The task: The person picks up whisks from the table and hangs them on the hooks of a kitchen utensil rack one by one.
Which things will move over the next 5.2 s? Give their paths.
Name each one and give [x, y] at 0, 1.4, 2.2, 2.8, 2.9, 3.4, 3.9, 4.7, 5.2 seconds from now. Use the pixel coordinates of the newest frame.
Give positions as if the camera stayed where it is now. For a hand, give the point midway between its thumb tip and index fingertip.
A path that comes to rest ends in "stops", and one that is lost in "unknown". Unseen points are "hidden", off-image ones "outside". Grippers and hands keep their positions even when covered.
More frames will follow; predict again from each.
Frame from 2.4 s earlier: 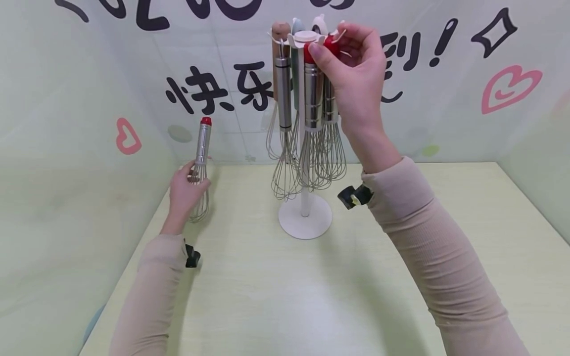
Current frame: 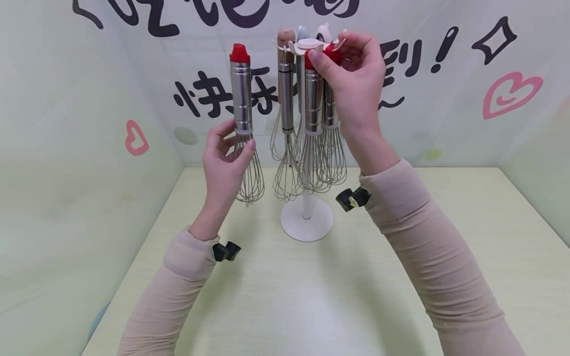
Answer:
steel whisk with red cap: [244, 127] [264, 123] [265, 121] [261, 121] [261, 121] [255, 121] [250, 120] [245, 120] [251, 126]
left hand: [237, 131] [256, 128] [256, 126] [254, 126] [253, 125] [246, 125] [240, 123] [237, 122] [245, 126]

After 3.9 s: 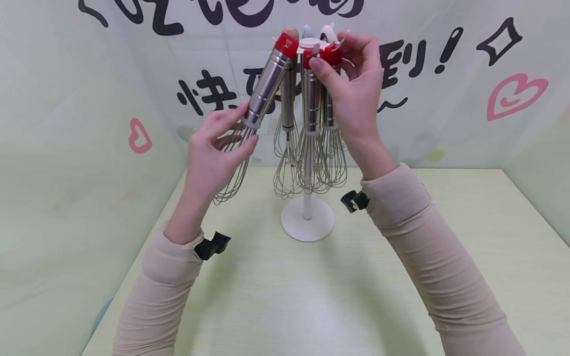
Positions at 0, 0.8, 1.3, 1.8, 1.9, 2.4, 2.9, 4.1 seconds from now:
steel whisk with red cap: [253, 119] [248, 119] [253, 124] [261, 125] [263, 125] [270, 126] [276, 127] [287, 127]
left hand: [243, 121] [240, 120] [248, 125] [254, 127] [256, 127] [263, 130] [267, 135] [271, 143]

